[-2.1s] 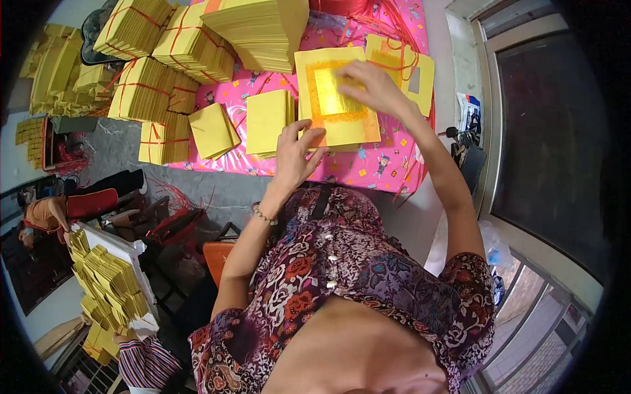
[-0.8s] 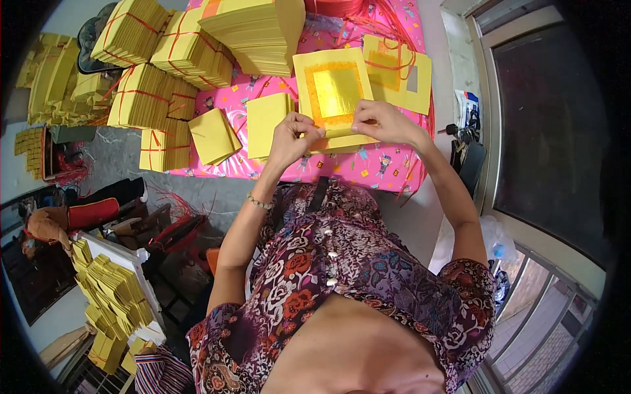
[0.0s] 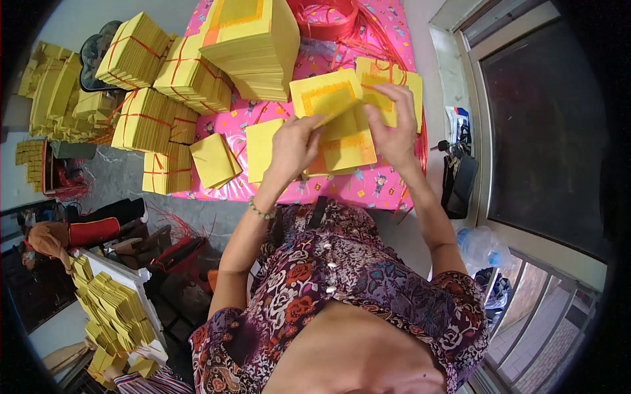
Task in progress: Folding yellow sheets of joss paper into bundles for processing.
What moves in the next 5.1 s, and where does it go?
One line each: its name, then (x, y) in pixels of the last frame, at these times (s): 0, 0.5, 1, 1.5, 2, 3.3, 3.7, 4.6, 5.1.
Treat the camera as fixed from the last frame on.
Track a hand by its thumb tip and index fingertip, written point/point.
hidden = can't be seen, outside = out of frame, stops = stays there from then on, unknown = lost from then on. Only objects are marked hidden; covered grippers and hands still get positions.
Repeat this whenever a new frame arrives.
yellow joss paper sheet with gold foil: (329, 106) (341, 102) (341, 115) (341, 120) (340, 123) (340, 136) (338, 146) (340, 151) (324, 159)
left hand: (318, 133)/(320, 119) (326, 135)/(320, 118) (329, 123)/(316, 97) (321, 103)/(320, 100) (328, 110)/(325, 99) (327, 129)/(324, 112) (325, 140)/(321, 120) (320, 150)/(313, 133) (306, 154)/(301, 133)
right hand: (364, 112)/(374, 95) (340, 137)/(343, 97) (339, 127)/(346, 102) (346, 114)/(345, 103) (343, 116)/(345, 105) (348, 127)/(346, 116) (356, 125)/(353, 112) (364, 122)/(351, 120) (347, 132)/(340, 144)

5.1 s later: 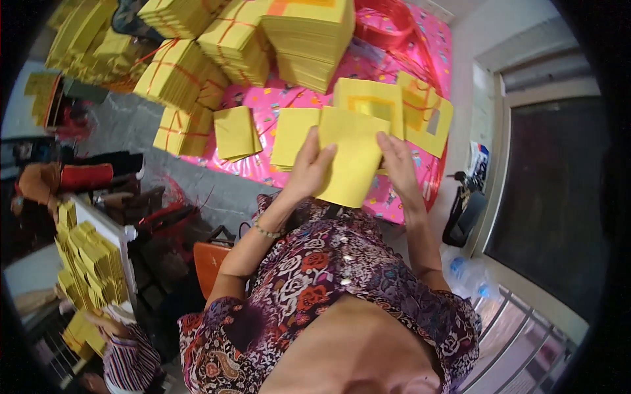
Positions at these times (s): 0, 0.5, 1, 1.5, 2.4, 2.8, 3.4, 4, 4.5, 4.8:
yellow joss paper sheet with gold foil: (349, 156) (336, 152) (300, 154) (253, 144) (246, 134) (246, 135) (257, 130) (267, 129) (273, 127) (276, 125)
small pile of folded yellow paper: (237, 133) (237, 133) (237, 133) (237, 133) (237, 133) (237, 133) (257, 132) (268, 131) (274, 129) (278, 126)
left hand: (334, 146)/(333, 126) (320, 141)/(319, 123) (289, 149)/(284, 132) (246, 141)/(243, 130) (237, 133)/(225, 135) (234, 135)/(224, 140) (253, 141)/(243, 144) (268, 137)/(252, 140) (271, 131)/(254, 132) (271, 124)/(247, 120)
right hand: (378, 136)/(367, 146) (352, 153)/(341, 159) (326, 175)/(321, 177) (328, 178)/(325, 170) (365, 169)/(361, 164) (359, 169)/(354, 162) (267, 139)/(271, 132) (282, 139)/(292, 122) (288, 129)/(289, 110) (290, 124)/(294, 111)

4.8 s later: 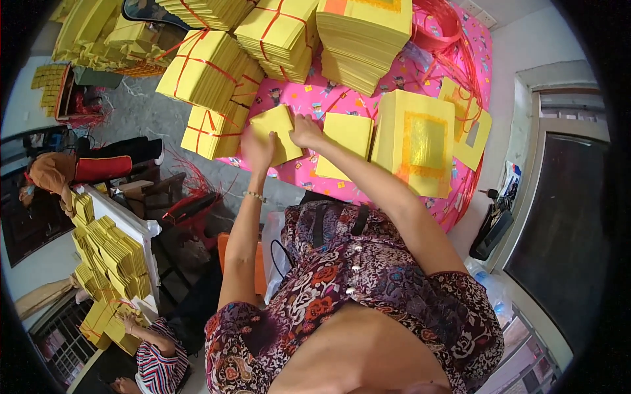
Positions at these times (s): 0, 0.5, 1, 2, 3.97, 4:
left hand: (273, 132)/(249, 128) (279, 102)/(270, 106) (278, 105)/(268, 103) (289, 146)/(281, 143) (383, 173)/(386, 159) (383, 172)/(386, 159)
right hand: (292, 133)/(297, 119) (290, 182)/(288, 173) (296, 186)/(293, 174) (306, 151)/(313, 143) (416, 177)/(417, 174) (416, 177)/(417, 174)

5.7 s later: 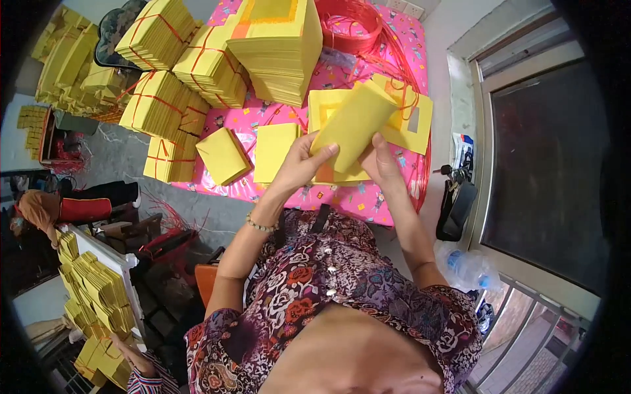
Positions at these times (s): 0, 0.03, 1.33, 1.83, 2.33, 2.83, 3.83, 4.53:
yellow joss paper sheet with gold foil: (352, 126) (352, 126) (342, 150) (339, 151) (343, 156) (332, 163) (342, 150) (343, 156)
left hand: (336, 147)/(341, 138) (336, 148)/(340, 139) (315, 136)/(320, 124) (327, 139)/(324, 119) (328, 149)/(322, 127) (321, 152)/(317, 132) (329, 150)/(326, 131) (329, 155)/(326, 136)
right hand: (373, 134)/(364, 116) (372, 135)/(361, 117) (351, 143)/(349, 129) (345, 144)/(347, 128) (346, 156)/(352, 132) (354, 139)/(350, 136) (366, 146)/(371, 121) (363, 157)/(379, 128)

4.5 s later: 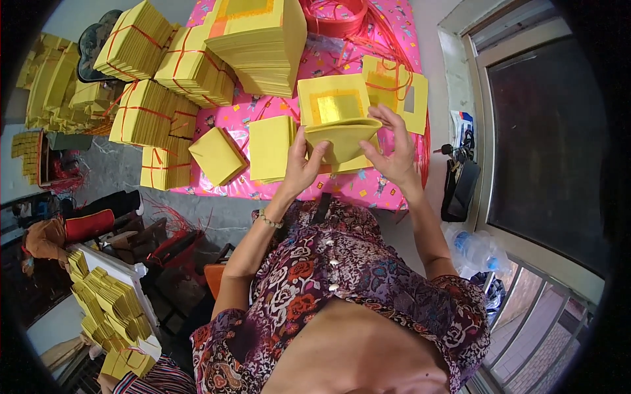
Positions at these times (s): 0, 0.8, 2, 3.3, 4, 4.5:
yellow joss paper sheet with gold foil: (341, 141) (337, 144) (300, 162) (281, 153) (282, 179) (205, 159)
left hand: (325, 143)/(320, 123) (327, 120)/(322, 101) (313, 150)/(295, 128) (281, 149)/(264, 130) (285, 166)/(267, 144) (201, 159)/(195, 154)
right hand: (360, 142)/(374, 110) (355, 133)/(349, 123) (342, 146)/(333, 146) (321, 168)/(319, 174) (316, 142)/(308, 141) (360, 135)/(356, 131)

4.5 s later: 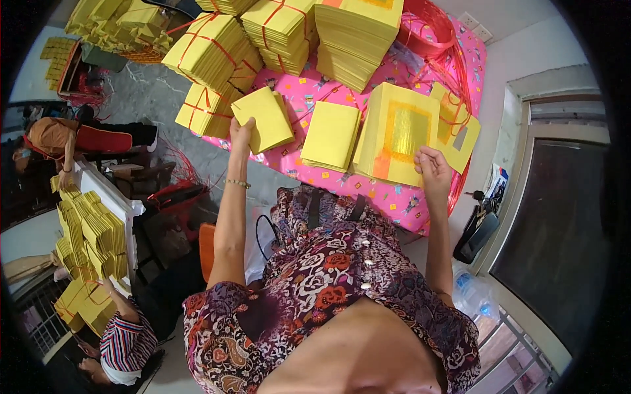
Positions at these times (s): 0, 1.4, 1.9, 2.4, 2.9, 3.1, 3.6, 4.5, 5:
yellow joss paper sheet with gold foil: (261, 119) (279, 123) stops
yellow joss paper sheet with gold foil: (407, 134) (404, 133) (402, 132) (402, 132) (403, 132) (405, 126) (411, 130) (403, 157) (397, 154)
left hand: (254, 118)/(248, 111) (369, 179)/(375, 149) (371, 178)/(376, 156) (370, 168)/(373, 156) (380, 175)/(379, 155) (382, 157)/(387, 146) (395, 137)/(396, 129) (397, 147)/(401, 131) (392, 139)/(397, 130)
right hand: (422, 156)/(420, 150) (393, 184)/(400, 170) (397, 180)/(398, 173) unknown

